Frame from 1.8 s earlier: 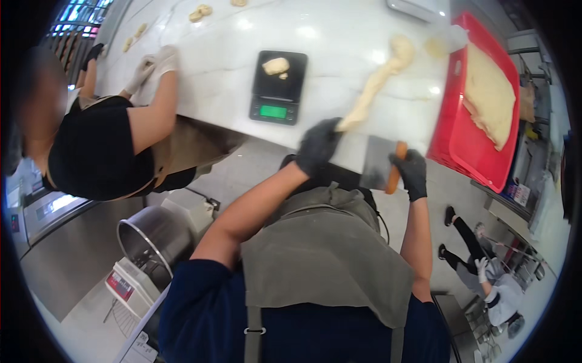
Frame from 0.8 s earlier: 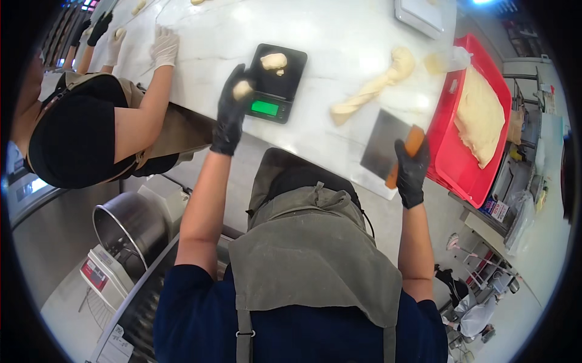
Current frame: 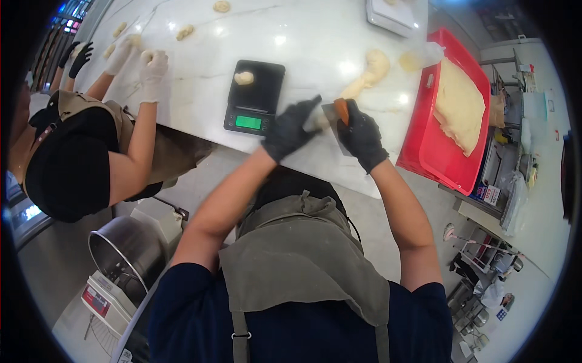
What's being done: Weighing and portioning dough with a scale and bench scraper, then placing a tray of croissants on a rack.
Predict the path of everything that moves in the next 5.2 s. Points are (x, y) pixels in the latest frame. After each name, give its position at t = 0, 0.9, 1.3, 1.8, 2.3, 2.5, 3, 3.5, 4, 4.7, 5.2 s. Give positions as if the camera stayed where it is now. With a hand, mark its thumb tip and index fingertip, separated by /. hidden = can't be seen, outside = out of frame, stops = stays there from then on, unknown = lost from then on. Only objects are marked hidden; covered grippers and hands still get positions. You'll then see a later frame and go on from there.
bench scraper with wooden handle: (338, 123) (362, 155) (344, 125) (359, 132) (373, 160) (350, 162) (358, 155) (378, 178) (373, 150) (342, 105) (379, 160)
small dough piece: (244, 78) (244, 78) (244, 78) (244, 78) (237, 86) (172, 30) stops
small dough piece: (318, 120) (277, 85) (329, 111) (274, 105) (291, 97) (325, 143) (331, 148) (289, 141) (280, 79) (249, 81) (248, 81)
left hand: (316, 130)/(319, 103) (277, 84)/(272, 72) (328, 115)/(326, 107) (288, 109)/(289, 106) (295, 99)/(285, 90) (320, 146)/(316, 140) (313, 118)/(310, 121) (291, 146)/(292, 128) (278, 81)/(282, 67) (329, 118)/(326, 109) (248, 93)/(243, 83)
right hand: (343, 123)/(347, 103) (372, 151)/(383, 140) (344, 115)/(353, 109) (368, 123)/(381, 110) (385, 161)/(396, 150) (356, 161)/(363, 148) (363, 151)/(373, 138) (387, 175)/(397, 167) (382, 149)/(393, 137) (341, 104)/(345, 90) (388, 153)/(396, 143)

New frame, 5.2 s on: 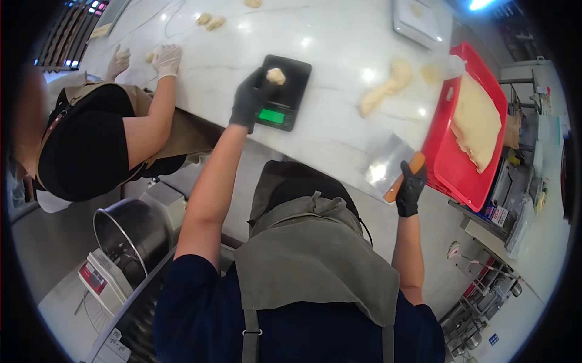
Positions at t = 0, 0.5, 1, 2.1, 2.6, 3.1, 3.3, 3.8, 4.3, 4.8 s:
bench scraper with wooden handle: (394, 168) (388, 115) (391, 130) (389, 93) (393, 81) (392, 156) (376, 152) (384, 136) (386, 173) (381, 161)
long strip of dough: (387, 86) (387, 86) (387, 86) (387, 86) (387, 86) (387, 86) (360, 125) stops
small dough piece: hidden (364, 103) (282, 103) (271, 76) (276, 73) (280, 83) (280, 83) (280, 83) hidden hidden
small dough piece: hidden hidden hidden hidden hidden hidden hidden (305, 128) (291, 81) (279, 70)
left hand: (274, 87)/(270, 78) (365, 115)/(361, 88) (284, 104)/(286, 95) (356, 104)/(354, 92) (280, 80)/(273, 76) (316, 88)/(314, 61) (341, 144)/(341, 115) (303, 126)/(303, 108) (287, 82)/(285, 83) (293, 77)/(288, 73)
right hand: (404, 161)/(412, 153) (392, 113)/(396, 99) (399, 126)/(405, 118) (392, 85)/(395, 79) (399, 69)/(397, 67) (406, 147)/(405, 141) (376, 146)/(383, 134) (402, 126)/(401, 121) (390, 153)/(385, 153) (396, 157)/(391, 152)

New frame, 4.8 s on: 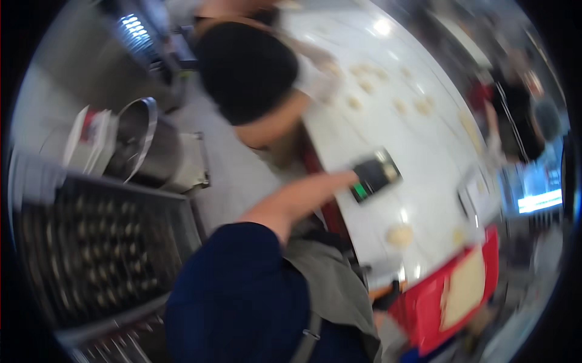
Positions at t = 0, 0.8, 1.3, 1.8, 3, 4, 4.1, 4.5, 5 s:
bench scraper with wooden handle: (384, 277) (378, 287) (397, 254) (409, 262) (381, 245) (382, 287) (383, 289) (378, 243) (367, 243)
small dough piece: hidden hidden (389, 236) (380, 192) (388, 168) (384, 169) stops
left hand: (392, 182)/(389, 177) (392, 183)/(390, 178) (384, 243)/(398, 227) (375, 194)/(382, 181) (367, 232)/(367, 227) (398, 176)/(397, 166) (401, 198)/(399, 188) (363, 239)/(365, 234) (353, 210)/(354, 215)
right hand: (396, 281)/(394, 277) (388, 292)/(389, 288) (401, 254)/(410, 248) (421, 263)/(425, 260) (389, 236)/(394, 233) (390, 291)/(395, 288) (391, 292)/(396, 289) (377, 246)/(383, 244) (377, 236)/(377, 224)

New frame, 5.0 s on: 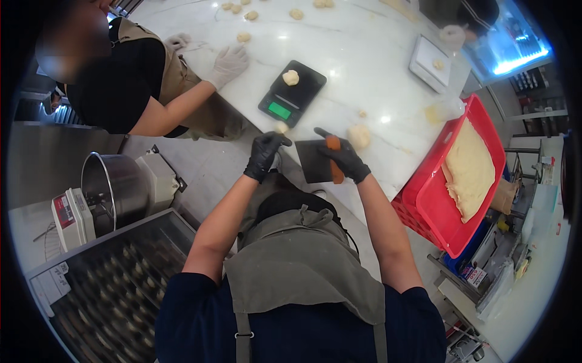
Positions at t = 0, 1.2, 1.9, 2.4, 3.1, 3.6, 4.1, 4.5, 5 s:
bench scraper with wooden handle: (318, 161) (392, 186) hidden hidden hidden hidden hidden hidden hidden
small dough piece: (290, 78) (291, 60) hidden hidden hidden hidden hidden hidden hidden
left hand: (280, 137)/(286, 141) (294, 61)/(291, 64) (206, 236)/(207, 237) (176, 225)/(178, 223) (148, 171)/(148, 164) (97, 80)/(98, 76) (95, 40)/(98, 39) (103, 40)/(103, 39) (100, 40)/(99, 42)
right hand: (323, 148)/(319, 135) (406, 172)/(401, 173) (242, 176)/(244, 175) (192, 160)/(199, 156) (155, 90)/(162, 90) (150, 45)/(151, 43) (83, 31)/(90, 20) (78, 39)/(81, 27) (82, 48)/(77, 47)

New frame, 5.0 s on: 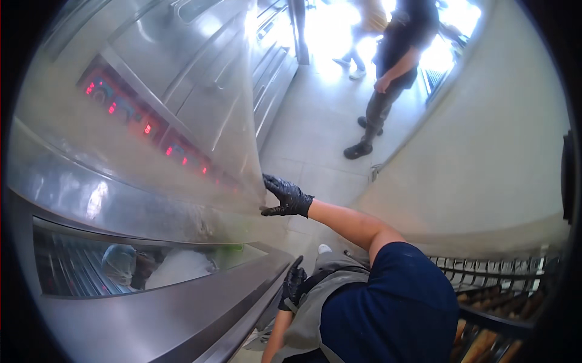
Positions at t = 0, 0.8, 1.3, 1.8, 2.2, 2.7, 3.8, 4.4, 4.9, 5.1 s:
left hand: (307, 275)/(302, 261) (268, 188)/(254, 192) (302, 180)/(301, 182) (312, 132)/(311, 134) (302, 124)/(301, 128) (325, 83)/(325, 87) (379, 61)/(376, 63) (373, 53)/(373, 55) (378, 52)/(378, 53) (379, 53)/(379, 54)
right hand: (265, 210)/(259, 175) (377, 178)/(380, 184) (419, 117)/(416, 118) (412, 137)/(409, 139) (362, 115)/(367, 129) (374, 91)/(379, 97) (403, 49)/(404, 45) (402, 43)/(403, 40) (401, 42)/(397, 36) (401, 42)/(399, 35)

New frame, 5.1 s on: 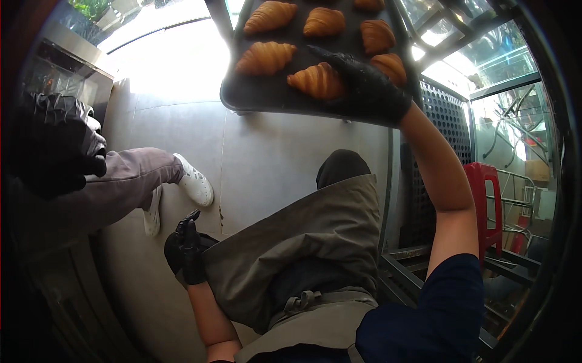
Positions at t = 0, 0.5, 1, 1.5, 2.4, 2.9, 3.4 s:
black tray of croissants: hidden hidden hidden hidden (317, 96) (316, 141) (317, 141)
left hand: (192, 226)/(197, 218) (197, 219)/(202, 210) (198, 216)/(203, 209) (197, 219)/(202, 213) (214, 225)/(219, 211) (224, 200)/(239, 192) (203, 201)/(229, 212)
right hand: (327, 96)/(315, 50) (378, 91)/(379, 58) (398, 86)/(413, 60) (362, 107)/(351, 102) (340, 145)/(340, 143) (341, 222)/(351, 205) (369, 160)/(378, 118)

